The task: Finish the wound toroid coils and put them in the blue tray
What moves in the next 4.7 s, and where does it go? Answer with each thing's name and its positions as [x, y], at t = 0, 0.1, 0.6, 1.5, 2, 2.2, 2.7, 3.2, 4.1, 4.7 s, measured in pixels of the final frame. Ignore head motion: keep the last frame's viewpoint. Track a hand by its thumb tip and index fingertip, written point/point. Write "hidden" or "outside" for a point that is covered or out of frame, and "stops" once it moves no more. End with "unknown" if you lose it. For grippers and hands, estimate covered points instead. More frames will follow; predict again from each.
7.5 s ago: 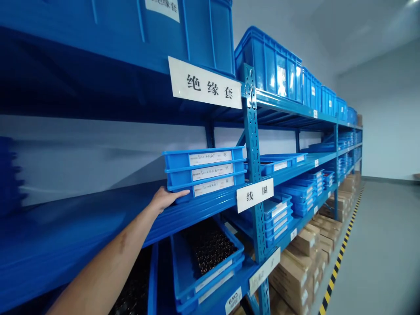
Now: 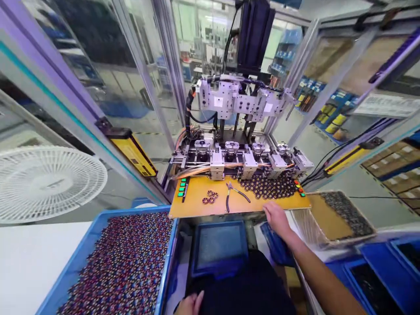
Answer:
black unwound ring core: hidden hidden [259, 191] [238, 187] [234, 138] [230, 141] stops
right hand: [264, 209]/[262, 210] [262, 202]/[261, 200] [259, 195]/[256, 196] [240, 191]/[236, 193] [237, 141]/[235, 143] [233, 143]/[231, 145] [232, 144]/[230, 146] [231, 145]/[231, 147] [257, 171]/[253, 166] [265, 193]/[261, 191]

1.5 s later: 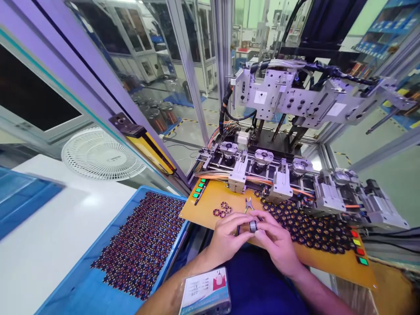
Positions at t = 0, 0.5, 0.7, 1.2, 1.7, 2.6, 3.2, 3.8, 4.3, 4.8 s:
black unwound ring core: [253, 226] [269, 150] [264, 151] [262, 151] [262, 151] [264, 155] stops
black unwound ring core: hidden hidden hidden hidden hidden hidden [288, 237] [303, 190] [304, 161] [302, 161]
left hand: [256, 233]/[255, 222] [218, 206]/[209, 194] [216, 204]/[208, 194] [217, 205]/[210, 195] [217, 205]/[210, 195] [213, 212]/[211, 202] [282, 244]/[282, 237] [242, 217]/[237, 202] [216, 204]/[208, 196] unknown
right hand: [255, 232]/[248, 232] [272, 155]/[269, 157] [267, 154]/[264, 156] [265, 154]/[262, 157] [265, 155]/[264, 158] [290, 205]/[285, 196] [294, 243]/[289, 239] [308, 193]/[301, 194] [306, 163]/[301, 165] [305, 164]/[300, 166]

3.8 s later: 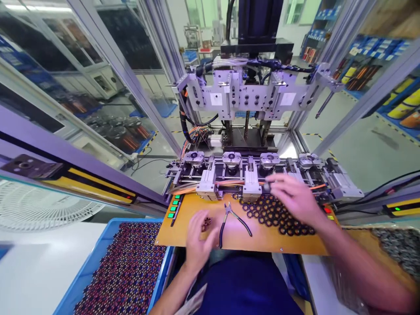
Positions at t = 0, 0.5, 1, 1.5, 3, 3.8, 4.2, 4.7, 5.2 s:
black unwound ring core: [266, 187] [270, 155] stops
black unwound ring core: hidden hidden hidden hidden [270, 229] [308, 157] stops
left hand: [216, 229]/[209, 214] [192, 220]/[183, 213] unknown
right hand: [270, 190]/[264, 192] [271, 156]/[268, 159] [271, 157]/[268, 159] [281, 162]/[269, 160] [276, 229]/[271, 230] [312, 157]/[306, 158] [311, 158]/[306, 160] [315, 163]/[306, 159] [324, 166]/[310, 158]

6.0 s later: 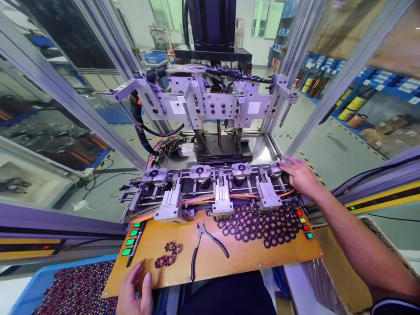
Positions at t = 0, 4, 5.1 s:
left hand: [149, 276]/[141, 264] outside outside
right hand: [291, 173]/[278, 168] outside outside

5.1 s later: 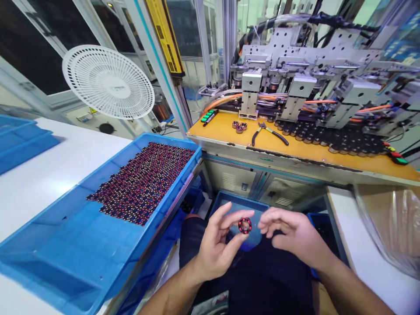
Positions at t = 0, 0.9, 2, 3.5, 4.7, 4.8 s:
red wire-wound toroid coil: [245, 226] [241, 231] [239, 231] [251, 253] [246, 255] [245, 256]
left hand: [243, 238]/[231, 205] [240, 243]/[226, 207] [239, 243]/[240, 225] [249, 270]/[255, 247] [249, 279]/[251, 242] [249, 282]/[251, 243]
right hand: [263, 250]/[258, 234] [251, 238]/[257, 241] [252, 232]/[255, 236] [245, 235]/[253, 241] [255, 250]/[260, 263] [255, 251]/[260, 265]

